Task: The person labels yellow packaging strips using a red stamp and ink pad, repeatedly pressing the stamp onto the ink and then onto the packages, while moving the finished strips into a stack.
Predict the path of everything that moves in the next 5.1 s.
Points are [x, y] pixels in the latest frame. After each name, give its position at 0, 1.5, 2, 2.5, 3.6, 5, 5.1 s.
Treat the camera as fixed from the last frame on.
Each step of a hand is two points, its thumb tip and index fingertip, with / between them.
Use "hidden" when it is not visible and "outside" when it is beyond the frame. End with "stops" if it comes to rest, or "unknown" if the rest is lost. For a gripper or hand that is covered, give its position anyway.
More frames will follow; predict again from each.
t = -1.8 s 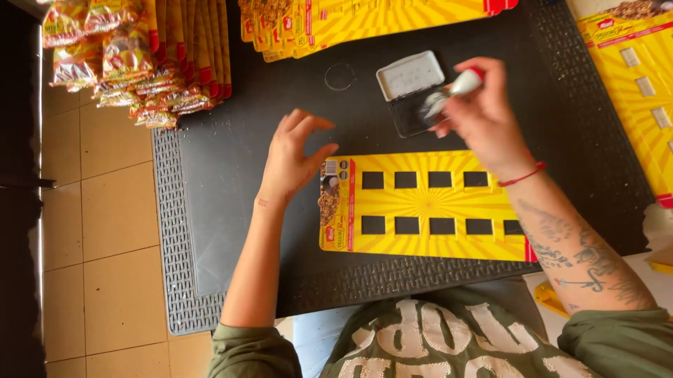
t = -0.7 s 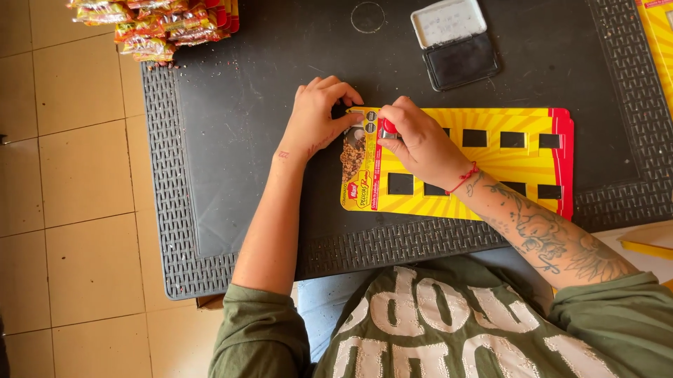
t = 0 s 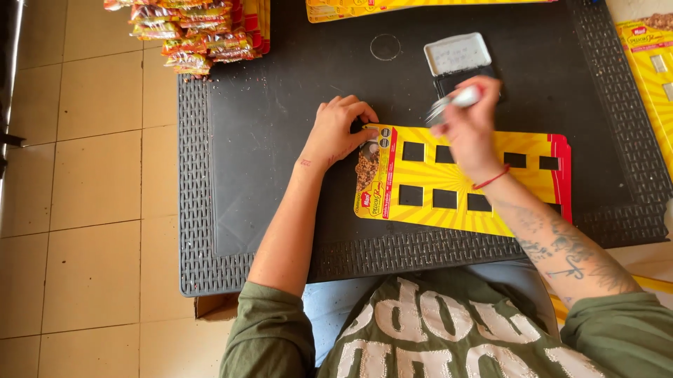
red and white hand stamp: [452, 104] [560, 57] [563, 56] [564, 56] [408, 115] [396, 141] [412, 122]
yellow slotted packaging strip: [463, 178] [415, 180] [451, 226] outside hidden hidden hidden
left hand: [378, 133]/[372, 120] [409, 239]/[438, 230] [418, 237]/[420, 246] outside [400, 182]/[385, 114] stops
right hand: [443, 103]/[462, 87] [581, 47]/[575, 49] [585, 44]/[577, 48] [583, 44]/[579, 46] [399, 130]/[409, 96] [388, 153]/[389, 130] [402, 135]/[412, 110]

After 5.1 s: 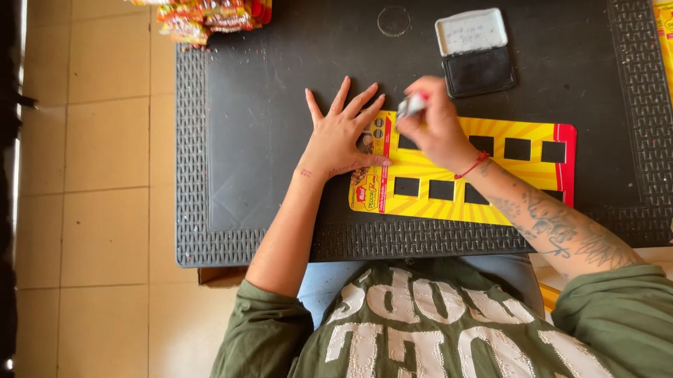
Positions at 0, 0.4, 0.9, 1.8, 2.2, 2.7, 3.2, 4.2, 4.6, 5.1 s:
red and white hand stamp: [411, 105] [507, 48] [562, 33] [579, 37] [576, 33] [583, 40] [561, 86] [603, 117] [606, 117] [600, 112]
yellow slotted packaging strip: [461, 169] [461, 169] [463, 185] outside outside hidden hidden hidden hidden hidden
yellow slotted packaging strip: hidden hidden hidden [443, 224] [443, 224] [439, 200] [442, 191] [447, 200] stops
left hand: [394, 165]/[384, 98] [427, 212]/[424, 163] [445, 267]/[451, 216] outside [468, 129]/[479, 76] [474, 244]/[495, 212] [463, 260]/[487, 212] [442, 248]/[449, 213] [442, 247]/[449, 212] [446, 258]/[450, 215]
right hand: [401, 119]/[412, 93] [489, 59]/[515, 31] [558, 29]/[577, 21] [611, 19]/[595, 34] [609, 16]/[590, 27] [604, 25]/[594, 34] [552, 93]/[577, 68] [640, 108]/[607, 106] [643, 110]/[608, 106] [634, 101]/[610, 105]

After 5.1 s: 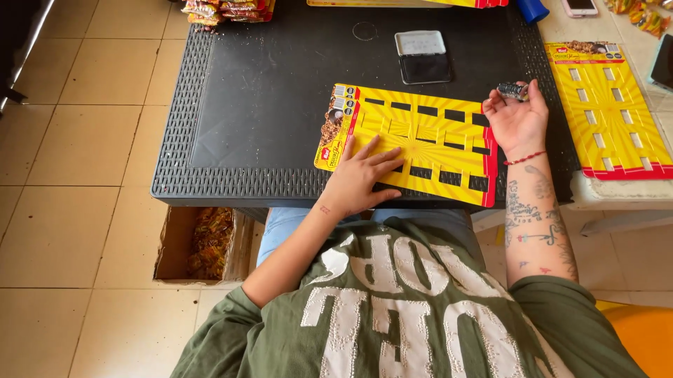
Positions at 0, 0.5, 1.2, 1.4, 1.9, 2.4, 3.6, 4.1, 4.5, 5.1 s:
red and white hand stamp: [513, 91] [523, 94] [524, 98] [525, 91] [378, 75] [374, 82] [411, 60] [437, 50] [477, 50] [481, 48]
yellow slotted packaging strip: [406, 151] [403, 143] [411, 140] [410, 143] [414, 142] [414, 142] [414, 142] [415, 145] [412, 171] [420, 157]
left hand: [401, 194]/[405, 159] [401, 187]/[403, 154] [410, 167]/[410, 140] [412, 166]/[412, 140] [411, 170]/[412, 142] [410, 169]/[409, 143] [412, 169]/[412, 145] [415, 192]/[411, 158] [396, 201]/[403, 189] [393, 192]/[401, 178]
right hand: [533, 81]/[519, 86] [522, 88]/[542, 78] [525, 93]/[538, 90] [518, 86]/[540, 82] [364, 86]/[375, 74] [358, 93]/[374, 81] [396, 58]/[409, 56] [419, 62]/[442, 53] [464, 48]/[483, 44] [483, 36]/[495, 37]

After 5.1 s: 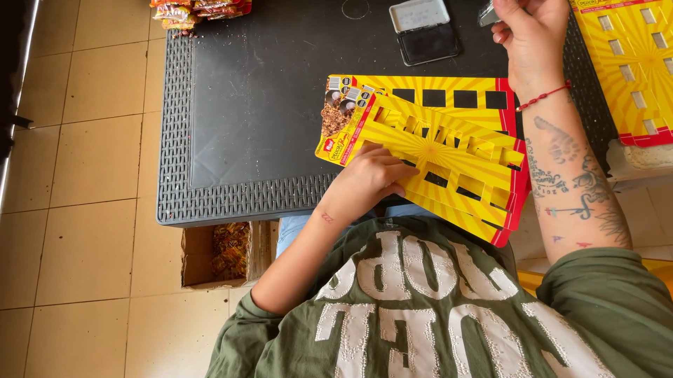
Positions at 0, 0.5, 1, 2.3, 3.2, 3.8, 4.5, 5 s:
red and white hand stamp: [492, 13] [466, 11] [383, 91] [428, 24] [364, 58] [348, 78] [383, 56] [457, 47]
yellow slotted packaging strip: [431, 155] [246, 121] [251, 143] stops
yellow slotted packaging strip: [429, 184] [429, 184] [421, 163] [422, 163] [236, 140] stops
left hand: [405, 191]/[412, 176] [286, 148]/[278, 118] [396, 182]/[384, 148] [409, 200]/[426, 190] [269, 151]/[265, 130] [355, 162]/[350, 142] [356, 164]/[350, 143] [222, 95]/[201, 87]
right hand: outside [454, 9]/outside [378, 101]/[393, 78] [412, 34]/[434, 11] [358, 65]/[362, 40] [348, 88]/[346, 61] [375, 60]/[392, 38] [450, 81]/[490, 46]

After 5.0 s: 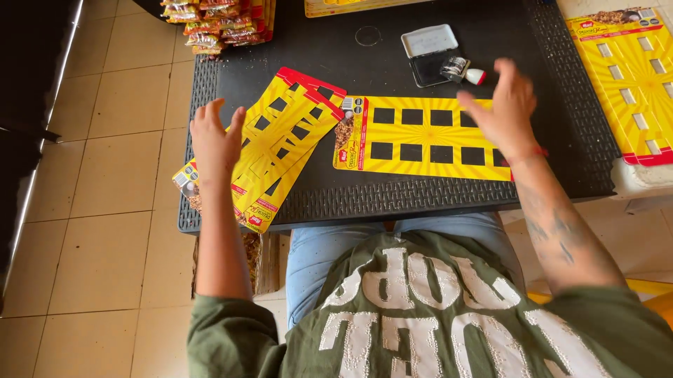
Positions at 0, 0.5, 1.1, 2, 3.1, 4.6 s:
yellow slotted packaging strip: [277, 154] [300, 139] [321, 148] [239, 142] hidden hidden
yellow slotted packaging strip: [258, 152] [315, 154] [333, 168] [332, 179] hidden hidden
yellow slotted packaging strip: [427, 138] [427, 138] [492, 164] [407, 88] [350, 172] [417, 105]
left hand: [245, 110]/[227, 103] [301, 104]/[276, 117] [343, 118]/[323, 118] [275, 159]/[244, 142] [330, 252]/[345, 181] [323, 142]/[260, 114]
right hand: [458, 100]/[495, 68] [486, 213]/[488, 171] [619, 207]/[594, 176] [539, 156]/[514, 115] [404, 206]/[408, 161] [501, 126]/[511, 109]

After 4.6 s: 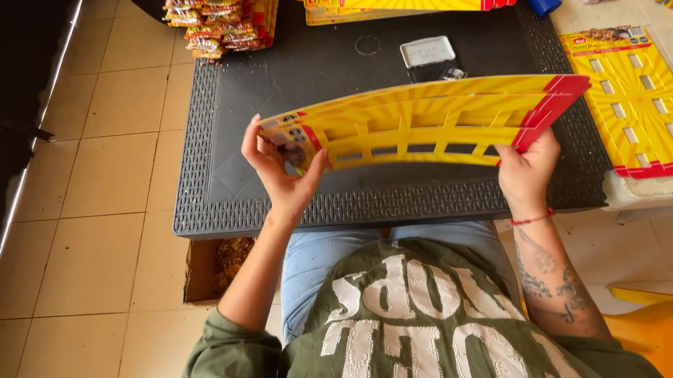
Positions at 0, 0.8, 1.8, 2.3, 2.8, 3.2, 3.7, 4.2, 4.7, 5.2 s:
yellow slotted packaging strip: [415, 121] [386, 101] outside outside outside outside [409, 3] [406, 0] outside hidden
stack of yellow packaging strips: [405, 8] [405, 8] outside outside outside outside outside outside outside [406, 89]
left hand: [322, 152]/[260, 124] [313, 101]/[269, 79] outside outside outside outside outside/[316, 5] outside outside [322, 107]/[283, 57]
right hand: [495, 140]/[505, 124] [473, 129]/[481, 126] outside outside outside outside outside outside outside [473, 124]/[507, 84]

